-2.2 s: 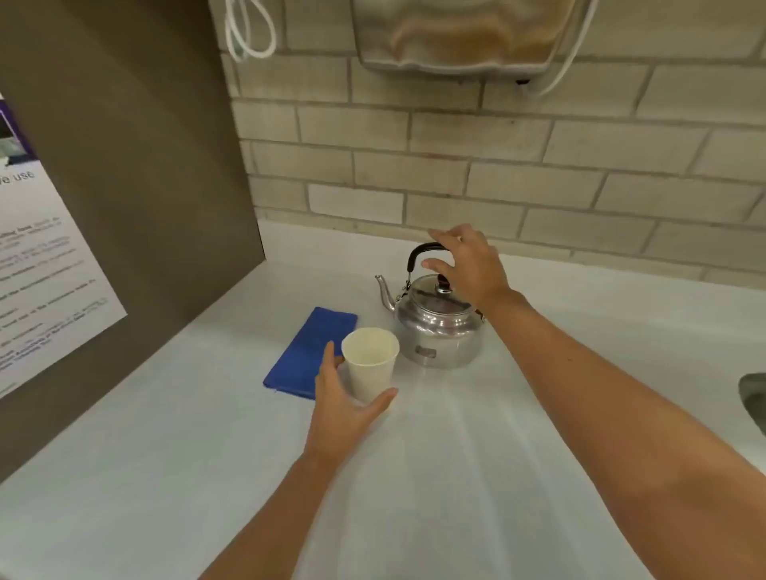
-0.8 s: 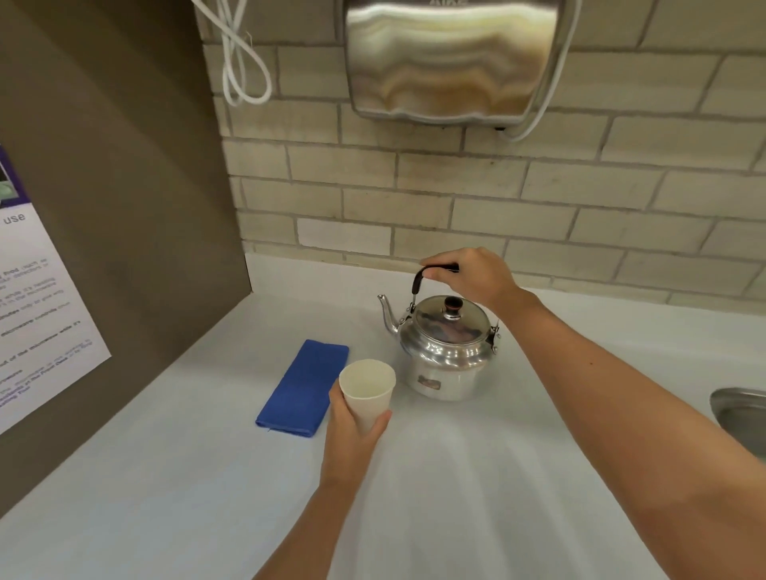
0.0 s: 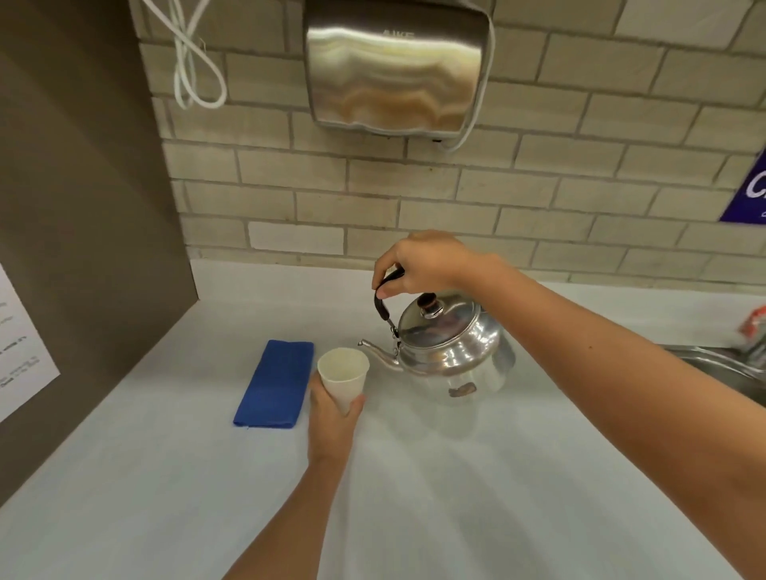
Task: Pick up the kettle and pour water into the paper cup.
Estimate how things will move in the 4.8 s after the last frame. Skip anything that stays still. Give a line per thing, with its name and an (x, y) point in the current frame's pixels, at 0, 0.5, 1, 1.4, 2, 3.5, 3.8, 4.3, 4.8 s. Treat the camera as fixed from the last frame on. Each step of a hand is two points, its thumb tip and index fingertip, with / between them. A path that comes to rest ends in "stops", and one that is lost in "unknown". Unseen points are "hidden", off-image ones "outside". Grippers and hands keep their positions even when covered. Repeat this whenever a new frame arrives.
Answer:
silver kettle with black handle: (452, 347) (451, 342) (450, 337) (446, 334) (447, 331) (445, 325) (449, 328) (440, 329) (380, 331)
right hand: (375, 292)/(375, 285) (360, 304)/(361, 296) (355, 307)/(356, 299) (350, 305)/(351, 298) (349, 305)/(350, 296) (345, 302)/(347, 293) (350, 300)/(352, 291) (390, 256)/(388, 253) (356, 264)/(355, 263)

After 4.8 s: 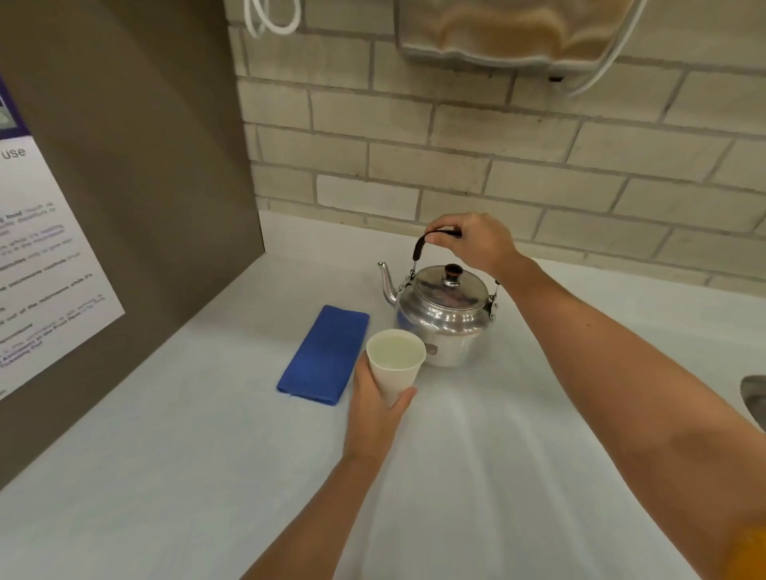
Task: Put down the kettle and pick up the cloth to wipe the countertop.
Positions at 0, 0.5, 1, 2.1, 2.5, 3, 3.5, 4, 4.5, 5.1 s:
folded blue cloth: (324, 354) (324, 354) (324, 354) (267, 403) (308, 502) (468, 549) (470, 461) (287, 474) (310, 426) (303, 382)
left hand: (418, 387)/(373, 345) (418, 390)/(371, 346) (365, 394)/(361, 349) (297, 390)/(306, 359) (343, 477)/(345, 431) (489, 514)/(460, 461) (499, 443)/(491, 404) (314, 447)/(320, 409) (339, 410)/(343, 375) (326, 365)/(327, 337)
right hand: (426, 234)/(426, 233) (414, 244)/(415, 239) (455, 262)/(455, 236) (471, 459)/(484, 426) (489, 470)/(490, 438) (525, 466)/(516, 434) (541, 482)/(545, 447) (464, 451)/(468, 417) (466, 427)/(474, 406) (462, 409)/(469, 395)

